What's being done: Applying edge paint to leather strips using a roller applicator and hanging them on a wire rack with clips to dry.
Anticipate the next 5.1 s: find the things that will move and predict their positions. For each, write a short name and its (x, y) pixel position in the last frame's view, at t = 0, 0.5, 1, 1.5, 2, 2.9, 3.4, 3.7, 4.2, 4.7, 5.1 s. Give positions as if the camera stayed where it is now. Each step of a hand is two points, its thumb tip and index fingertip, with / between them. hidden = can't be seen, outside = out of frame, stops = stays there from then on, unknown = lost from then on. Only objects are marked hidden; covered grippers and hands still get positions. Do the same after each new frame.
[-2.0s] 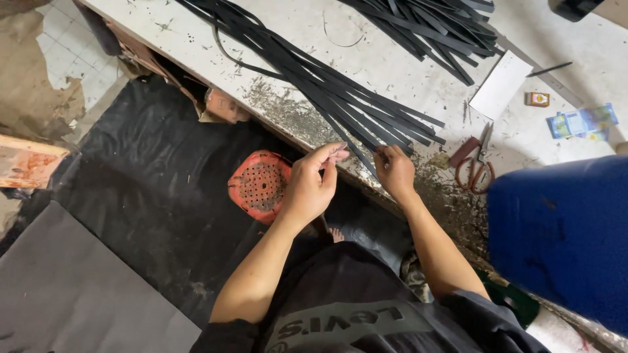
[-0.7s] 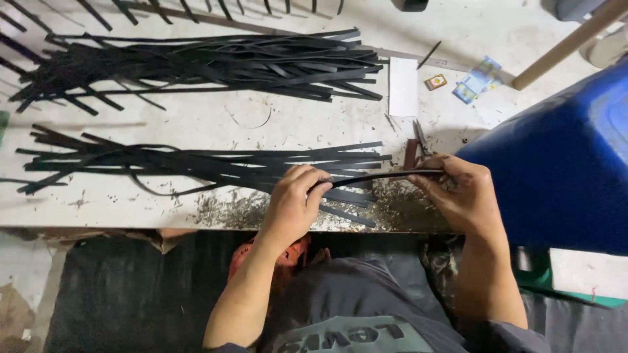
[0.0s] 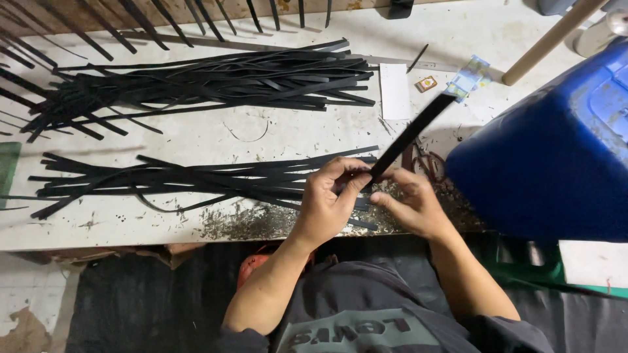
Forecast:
black leather strip: (404, 142) (320, 154) (374, 204) (421, 195) (472, 194) outside outside outside outside outside outside
left hand: (368, 173)/(371, 171) (339, 175)/(334, 182) (339, 191)/(337, 189) (412, 196)/(415, 188) (445, 188)/(448, 182) outside outside outside outside outside outside
right hand: (368, 195)/(371, 180) (380, 198)/(382, 211) (410, 212)/(421, 227) (430, 204)/(426, 201) (500, 208)/(497, 209) outside outside outside outside outside outside

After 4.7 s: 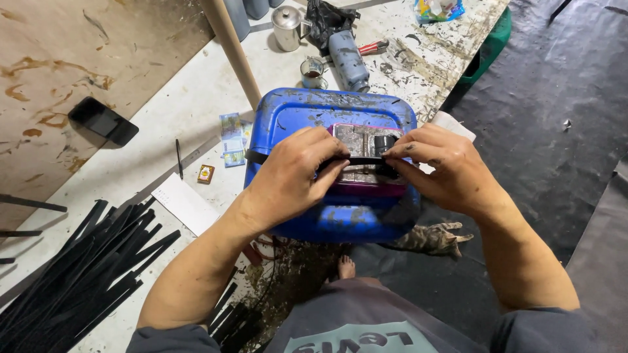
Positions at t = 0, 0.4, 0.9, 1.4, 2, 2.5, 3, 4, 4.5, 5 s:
black leather strip: (365, 161) (366, 161) (395, 162) (393, 162) (398, 164) (396, 163) (394, 165) (391, 163) stops
left hand: (344, 163)/(347, 157) (344, 165)/(348, 164) (375, 165)/(374, 163) (380, 165)/(377, 167) (375, 164)/(371, 169) (372, 168)/(374, 170) (373, 166)/(371, 171) (363, 165)/(378, 165) (370, 161)/(374, 166) (369, 159)/(373, 164)
right hand: (390, 157)/(391, 158) (388, 158)/(392, 159) (417, 167)/(422, 165) (412, 163)/(409, 163) (424, 166)/(419, 167) (423, 166)/(422, 167) (416, 168)/(413, 164) (409, 165)/(407, 164) (406, 162)/(396, 160) (405, 164)/(396, 160)

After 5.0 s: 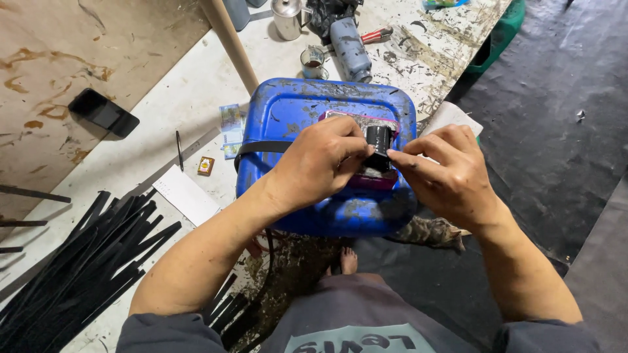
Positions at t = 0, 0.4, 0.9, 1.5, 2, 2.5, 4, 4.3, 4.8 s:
black leather strip: (381, 154) (385, 155) (386, 154) (382, 151) (382, 150) (381, 150) (382, 147) (392, 147) (393, 147)
left hand: (361, 153)/(366, 158) (363, 155)/(361, 161) (364, 149)/(364, 156) (363, 150)/(362, 156) (365, 151)/(363, 152) (368, 149)/(363, 151) (361, 147)/(367, 149) (360, 144)/(369, 146) (360, 143)/(369, 142)
right hand: (399, 158)/(389, 155) (407, 155)/(401, 158) (412, 154)/(408, 158) (403, 151)/(400, 158) (397, 154)/(403, 157) (394, 156)/(401, 156) (400, 147)/(404, 155) (429, 157)/(432, 161) (422, 156)/(430, 159)

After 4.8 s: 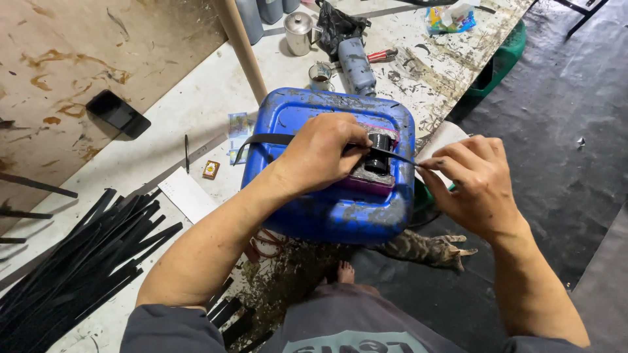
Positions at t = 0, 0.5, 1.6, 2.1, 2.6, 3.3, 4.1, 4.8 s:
black leather strip: (392, 155) (391, 155) (387, 154) (386, 155) (384, 155) (365, 142) (388, 146) (383, 145)
left hand: (361, 150)/(369, 149) (363, 152)/(363, 152) (365, 152)/(370, 151) (363, 153)/(367, 150) (364, 152)/(369, 151) (346, 139)/(349, 131) (357, 140)/(362, 139) (362, 142)/(363, 142)
right hand: (419, 165)/(427, 168) (418, 165)/(424, 165) (409, 161)/(411, 162) (412, 158)/(414, 157) (405, 152)/(410, 151) (383, 142)/(394, 142) (418, 152)/(424, 159) (394, 153)/(404, 151)

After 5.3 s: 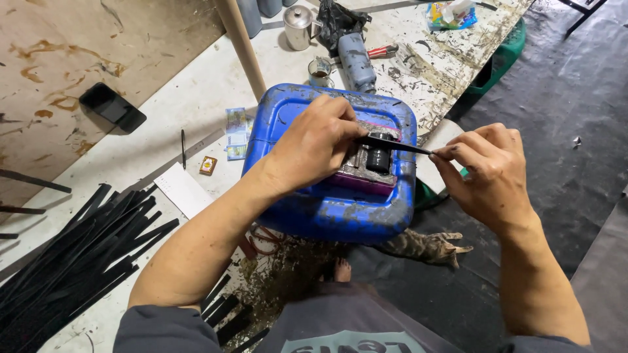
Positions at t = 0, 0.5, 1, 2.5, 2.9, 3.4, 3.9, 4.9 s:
black leather strip: (402, 147) (434, 157) (458, 169) outside outside outside outside outside
left hand: (345, 136)/(366, 134) (368, 139)/(397, 142) (384, 147)/(416, 149) outside outside outside outside outside
right hand: (432, 152)/(445, 160) (455, 164)/(466, 170) (476, 175)/(487, 182) outside outside outside outside outside

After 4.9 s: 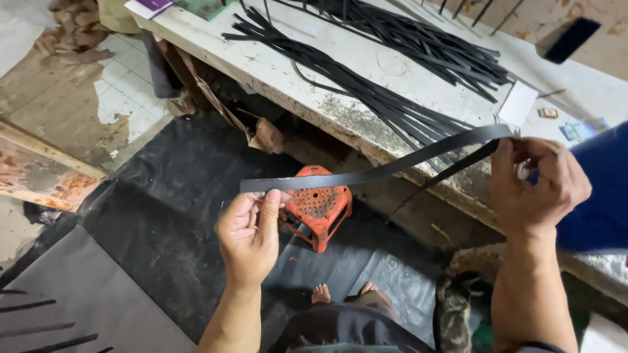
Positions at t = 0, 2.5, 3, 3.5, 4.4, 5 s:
black leather strip: (437, 149) outside hidden hidden outside outside
left hand: (274, 195)/(282, 200) outside unknown

